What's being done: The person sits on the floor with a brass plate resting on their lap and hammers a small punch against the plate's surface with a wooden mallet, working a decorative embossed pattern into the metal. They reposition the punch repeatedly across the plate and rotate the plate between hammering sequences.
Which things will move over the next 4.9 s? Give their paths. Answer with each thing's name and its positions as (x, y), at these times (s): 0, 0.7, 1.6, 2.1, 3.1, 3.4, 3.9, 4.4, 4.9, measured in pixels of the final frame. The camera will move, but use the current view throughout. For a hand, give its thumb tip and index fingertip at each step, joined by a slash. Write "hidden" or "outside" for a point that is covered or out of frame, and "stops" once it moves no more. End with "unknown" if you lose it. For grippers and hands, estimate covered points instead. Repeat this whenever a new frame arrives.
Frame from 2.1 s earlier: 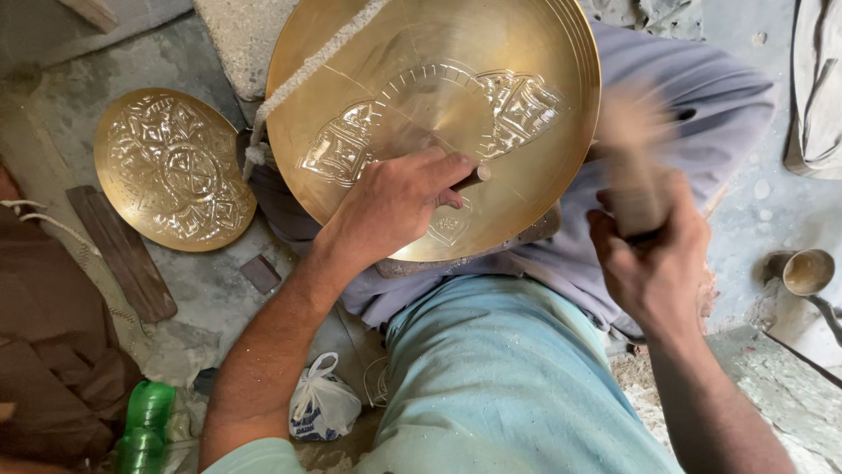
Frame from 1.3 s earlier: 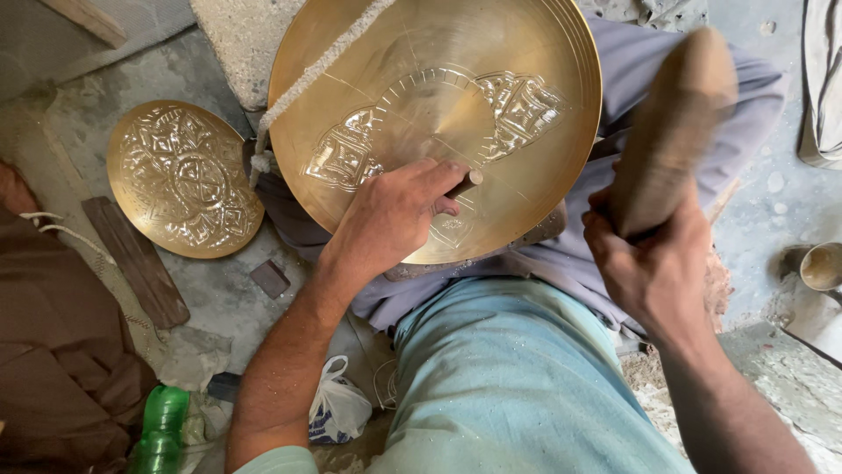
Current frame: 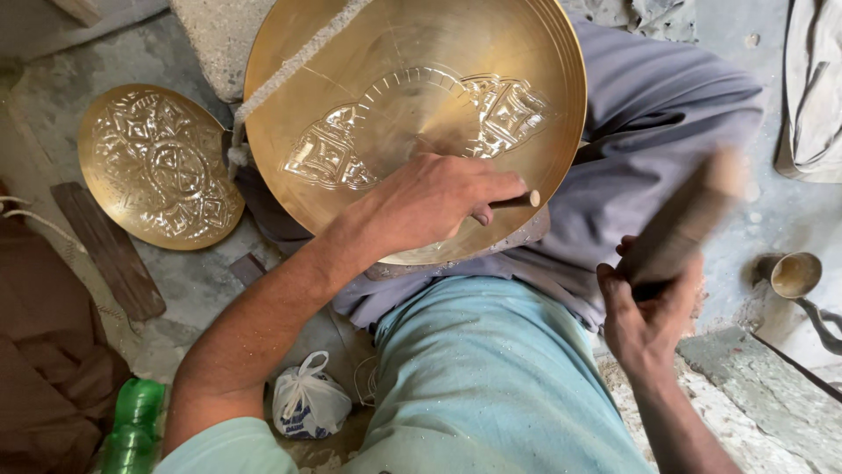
wooden mallet stick: (682, 226) (568, 232) (548, 191) (458, 187) (242, 172) (117, 134) outside outside outside
small metal punch: (513, 200) (469, 215) (380, 201) (294, 206) (139, 216) outside outside outside outside
left hand: (478, 207)/(519, 193) (435, 215)/(463, 206) (359, 219)/(377, 193) (293, 230)/(285, 200) (153, 243)/(127, 219) outside outside outside outside
right hand: (615, 272)/(664, 238) (581, 277)/(604, 238) (494, 254)/(540, 193) (424, 242)/(461, 192) (283, 226)/(246, 147) (167, 227)/(132, 137) outside outside outside

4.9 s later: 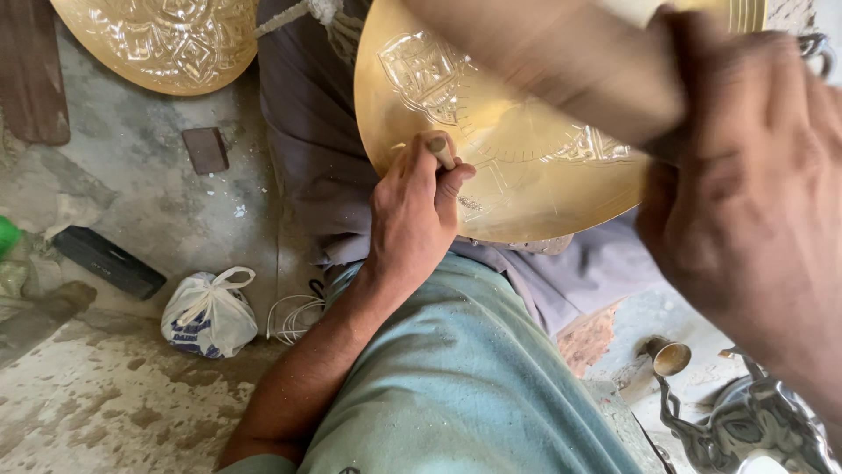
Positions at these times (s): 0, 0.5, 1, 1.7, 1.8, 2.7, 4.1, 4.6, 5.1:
wooden mallet stick: (579, 63) (609, 83) (790, 95) outside outside (764, 367) (782, 333) (751, 367) (749, 335)
small metal punch: (443, 154) (472, 158) (586, 191) (493, 137) (302, 97) hidden hidden hidden hidden
left hand: (473, 168)/(449, 162) (498, 174)/(475, 160) (609, 213)/(591, 202) (550, 148)/(521, 134) (354, 100)/(324, 89) (672, 134)/(647, 124) unknown
right hand: (689, 144)/(673, 43) (724, 162)/(715, 68) outside outside outside (734, 329)/(734, 333) (762, 289)/(741, 298) (735, 328)/(715, 332) (752, 309)/(737, 318)

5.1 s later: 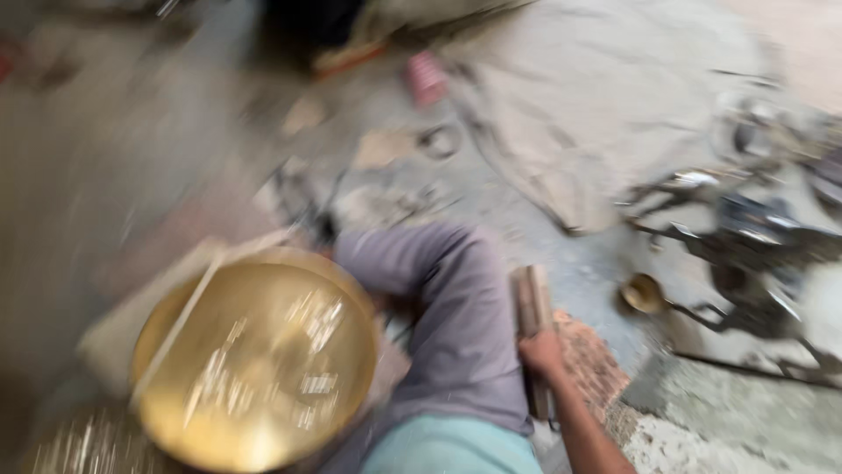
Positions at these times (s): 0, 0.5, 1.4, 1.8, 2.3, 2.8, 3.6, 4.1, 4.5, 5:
wooden mallet stick: (534, 332) (463, 287) (369, 275) (371, 279) (374, 284) (354, 264) (322, 280) (216, 313) (199, 334) (220, 320)
small metal punch: hidden outside outside outside outside (216, 382) (243, 360) (217, 382) (232, 397) (235, 392)
right hand: (504, 324)/(522, 327) (432, 276)/(452, 272) (343, 270)/(357, 268) (344, 272)/(357, 271) (346, 279)/(361, 275) (348, 310)/(359, 277) (332, 310)/(315, 286) (245, 302)/(216, 293) (195, 327)/(166, 326) (226, 312)/(194, 310)

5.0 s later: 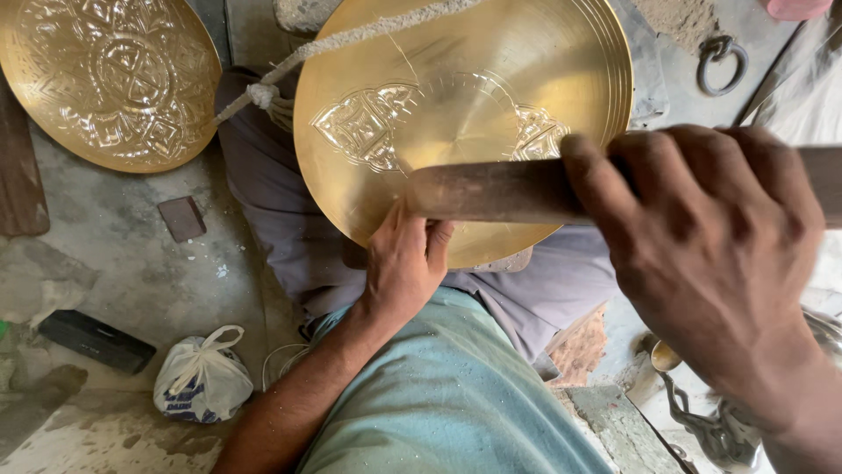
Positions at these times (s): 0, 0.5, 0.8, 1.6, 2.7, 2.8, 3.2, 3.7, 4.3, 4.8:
wooden mallet stick: (612, 188) (645, 205) (680, 232) (616, 158) (648, 217) (604, 225) (672, 192) (599, 131) (525, 132) (642, 155)
small metal punch: (430, 224) (502, 194) (532, 211) (441, 198) (518, 207) (516, 208) (419, 177) (432, 198) (437, 191) (500, 195)
left hand: (452, 216)/(437, 205) (493, 214)/(499, 190) (502, 211)/(534, 200) (469, 213)/(445, 192) (487, 205)/(516, 194) (484, 206)/(510, 198) (454, 192)/(438, 181) (453, 212)/(432, 199) (460, 205)/(437, 198) (488, 214)/(493, 191)
right hand: (619, 180)/(599, 136) (668, 226)/(673, 173) (628, 257)/(662, 226) (645, 205)/(663, 169) (616, 254)/(639, 226) (618, 253)/(639, 226) (633, 247)/(656, 222) (624, 195)/(625, 137) (622, 158)/(591, 110) (660, 213)/(670, 161)

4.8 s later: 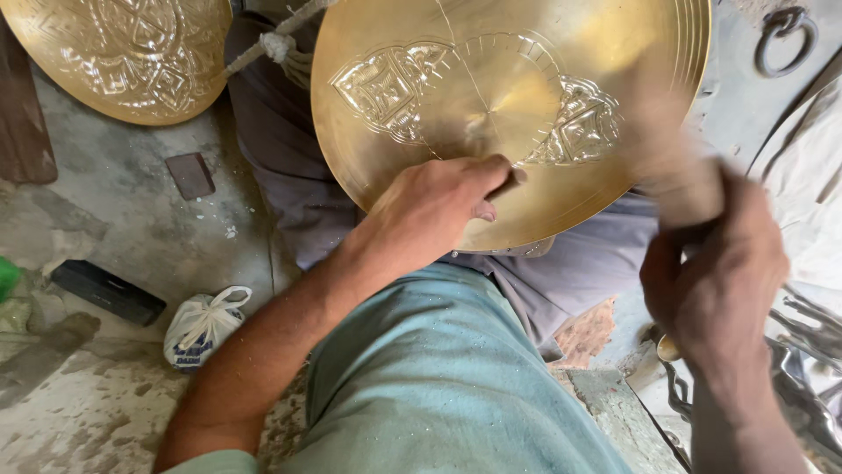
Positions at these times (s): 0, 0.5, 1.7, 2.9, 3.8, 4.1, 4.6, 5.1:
wooden mallet stick: (668, 151) (636, 250) (558, 129) (618, 227) (584, 119) (581, 136) (586, 250) (637, 242)
small metal punch: (507, 183) (531, 200) (430, 181) (526, 196) (415, 183) (444, 183) (520, 212) (500, 187)
left hand: (492, 203)/(499, 178) (495, 198)/(527, 186) (450, 187)/(424, 180) (488, 200)/(511, 187) (445, 192)/(420, 188) (457, 197)/(448, 177) (484, 209)/(510, 201) (479, 200)/(487, 178)
right hand: (679, 217)/(699, 162) (638, 288)/(680, 261) (623, 114)/(592, 70) (626, 278)/(653, 243) (632, 194)/(654, 122) (647, 189)/(648, 140) (601, 289)/(626, 260) (618, 282)/(658, 258)

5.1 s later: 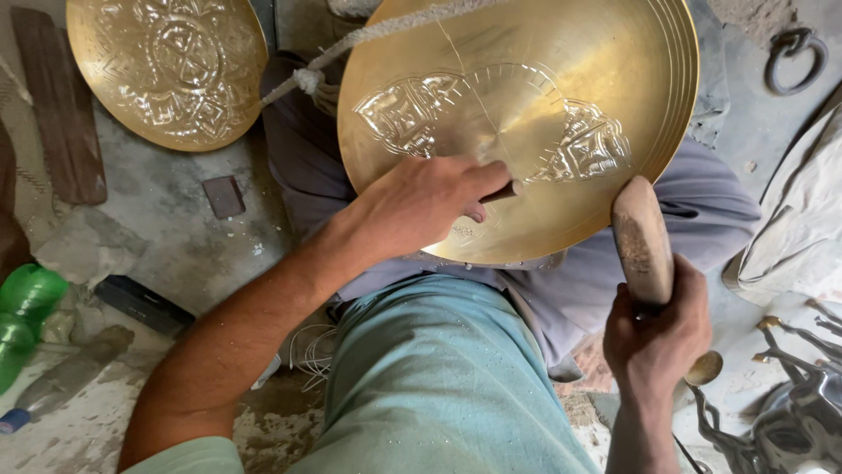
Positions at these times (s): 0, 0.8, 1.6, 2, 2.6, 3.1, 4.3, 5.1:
wooden mallet stick: (642, 248) (617, 213) (583, 168) (600, 168) (629, 136) (625, 243) (606, 166) (719, 196)
small metal punch: (500, 192) (433, 188) (423, 202) (424, 194) (456, 188) (535, 210) (446, 202) (525, 187)
left hand: (480, 205)/(486, 183) (457, 212)/(438, 190) (444, 202)/(423, 194) (445, 207)/(424, 192) (479, 206)/(459, 189) (501, 213)/(530, 202) (464, 214)/(439, 208) (506, 209)/(524, 178)
right hand: (624, 289)/(665, 263) (648, 228)/(648, 182) (605, 140)/(586, 123) (602, 159)/(579, 131) (666, 204)/(706, 141) (644, 280)/(670, 244) (623, 156)/(609, 127) (670, 237)/(717, 212)

